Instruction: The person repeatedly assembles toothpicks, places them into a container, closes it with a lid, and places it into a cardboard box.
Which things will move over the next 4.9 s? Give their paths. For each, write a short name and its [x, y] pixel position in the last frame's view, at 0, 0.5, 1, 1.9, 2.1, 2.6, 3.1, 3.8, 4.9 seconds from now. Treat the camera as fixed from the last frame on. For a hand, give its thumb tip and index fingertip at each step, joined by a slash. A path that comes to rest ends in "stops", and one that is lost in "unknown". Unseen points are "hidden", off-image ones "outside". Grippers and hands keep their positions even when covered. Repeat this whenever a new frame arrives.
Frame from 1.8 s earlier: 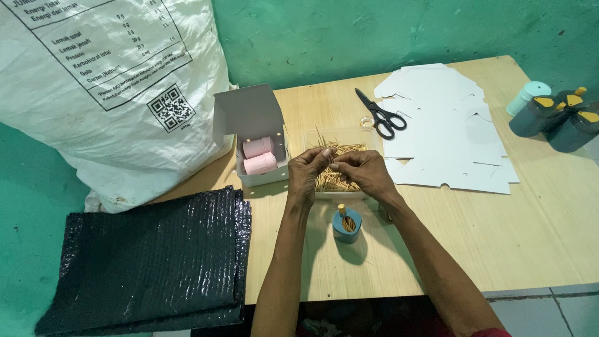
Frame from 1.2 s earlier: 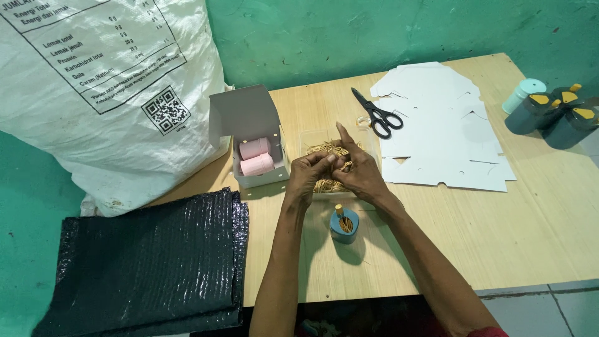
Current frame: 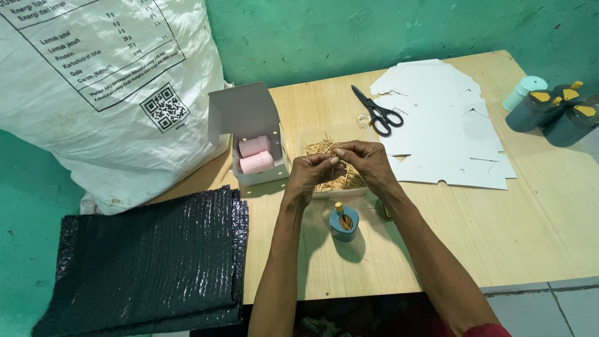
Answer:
small bunch of toothpicks: [335, 157] [337, 158] [340, 158] [330, 150] [329, 149] [329, 151] [328, 153] [320, 151] [329, 149]
left hand: [340, 158]/[340, 155] [346, 165]/[346, 162] [339, 159]/[340, 157] [327, 150]/[326, 149] [331, 153]/[329, 151] [330, 156]/[328, 152] [329, 155]/[326, 153] [320, 150]/[316, 149] [328, 151]/[325, 146]
right hand: [334, 151]/[331, 148] [334, 151]/[333, 149] [338, 146]/[338, 145] [331, 144]/[330, 145] [327, 148]/[327, 148] [330, 142]/[330, 140] [330, 142]/[328, 142] [340, 163]/[341, 165] [334, 142]/[334, 138]

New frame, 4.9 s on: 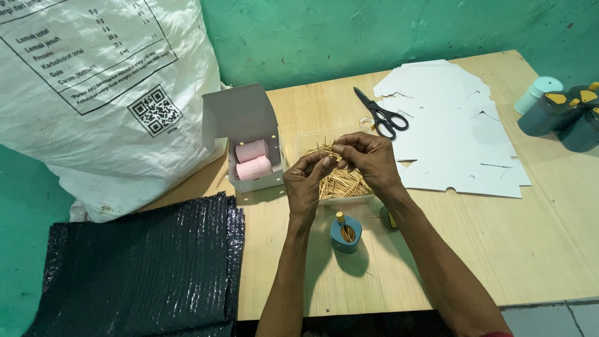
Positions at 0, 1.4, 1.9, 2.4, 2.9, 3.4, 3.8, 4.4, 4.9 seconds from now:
small bunch of toothpicks: [330, 154] [334, 173] [353, 209] [358, 232] [355, 234] [353, 235] [351, 235] [352, 235] hidden
left hand: [329, 157]/[326, 152] [332, 177]/[338, 168] [352, 215]/[356, 200] [351, 237]/[350, 220] [353, 245]/[347, 225] [351, 245]/[348, 230] [348, 245]/[345, 229] [349, 242]/[346, 227] [342, 236]/[339, 222]
right hand: [335, 148]/[336, 143] [334, 168]/[331, 156] [354, 206]/[351, 193] [362, 234]/[356, 228] [363, 242]/[356, 234] [362, 242]/[355, 231] [362, 247]/[354, 237] [359, 240]/[350, 230] [364, 224]/[357, 216]

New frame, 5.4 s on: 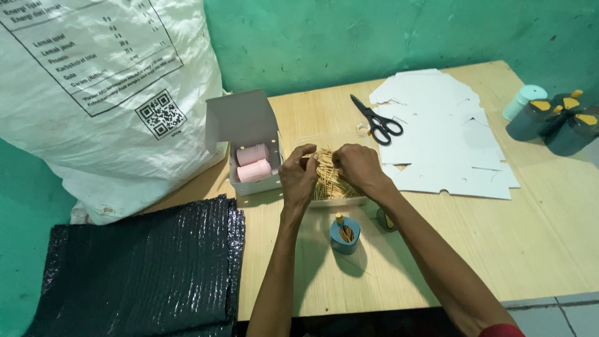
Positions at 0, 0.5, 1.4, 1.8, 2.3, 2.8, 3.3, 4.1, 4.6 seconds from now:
left hand: [315, 157]/[315, 147] [312, 157]/[316, 149] [345, 168]/[343, 165] stops
right hand: [340, 166]/[338, 167] [335, 164]/[337, 162] [340, 157]/[339, 153] [344, 158]/[347, 155] stops

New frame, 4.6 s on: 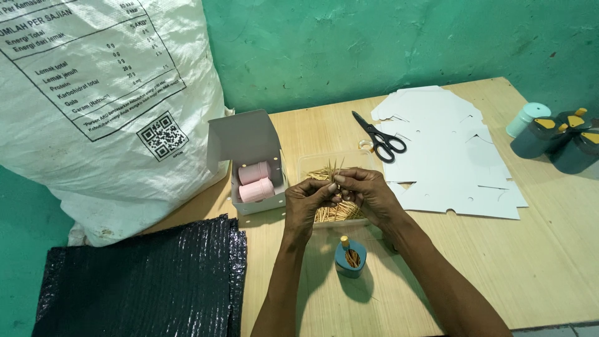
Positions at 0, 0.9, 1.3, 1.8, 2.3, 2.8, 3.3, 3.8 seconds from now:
small bunch of toothpicks: [335, 177] [329, 181] [323, 182] [328, 178] [331, 184] [347, 195] [342, 239] [342, 235]
left hand: [335, 186]/[333, 185] [328, 178]/[323, 171] [323, 174]/[321, 170] [328, 175]/[325, 170] [334, 188]/[334, 184] [311, 182]/[321, 173] [316, 208]/[324, 205] [333, 225]/[338, 221]
right hand: [337, 176]/[334, 175] [329, 186]/[321, 178] [327, 185]/[318, 174] [334, 180]/[325, 171] [331, 185]/[329, 176] [347, 195]/[345, 189] [343, 236]/[340, 232] [344, 238]/[341, 235]

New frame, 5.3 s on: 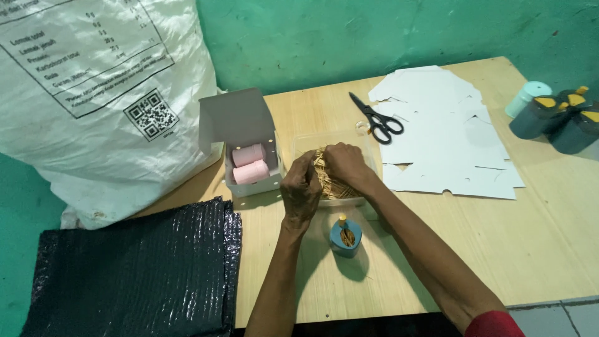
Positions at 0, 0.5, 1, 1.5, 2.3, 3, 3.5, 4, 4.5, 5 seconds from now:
left hand: [309, 161]/[316, 152] [326, 164]/[324, 158] [339, 169]/[333, 161] [338, 170]/[336, 163] [339, 168]/[336, 162] [339, 169]/[337, 166] [337, 167]/[336, 166] [340, 170]/[338, 169] [337, 168]/[336, 166] [342, 171]/[339, 165]
right hand: [329, 167]/[331, 162] [343, 157]/[342, 152] [341, 157]/[336, 153] [336, 163]/[334, 154] [339, 162]/[337, 153] [338, 162]/[338, 155] [336, 161]/[337, 157] [348, 148]/[347, 147] [340, 155]/[340, 151] [335, 159]/[334, 152]

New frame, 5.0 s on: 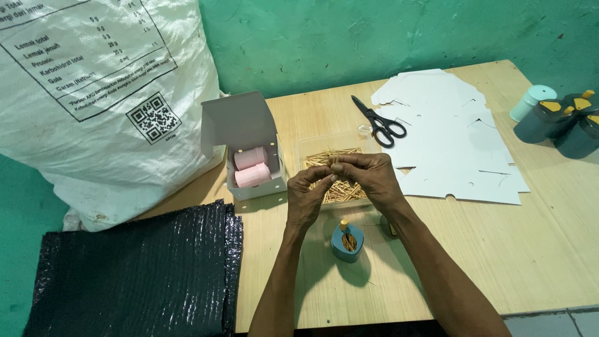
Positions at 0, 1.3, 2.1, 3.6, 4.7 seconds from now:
small bunch of toothpicks: [332, 167] [335, 221] [334, 229] [336, 235] hidden
left hand: [340, 177]/[337, 171] [320, 211]/[316, 211] [322, 218]/[324, 222] [323, 218]/[323, 221] [319, 161]/[320, 151]
right hand: [332, 165]/[332, 158] [339, 218]/[334, 212] [339, 228]/[332, 223] [346, 237]/[335, 236] [340, 169]/[340, 167]

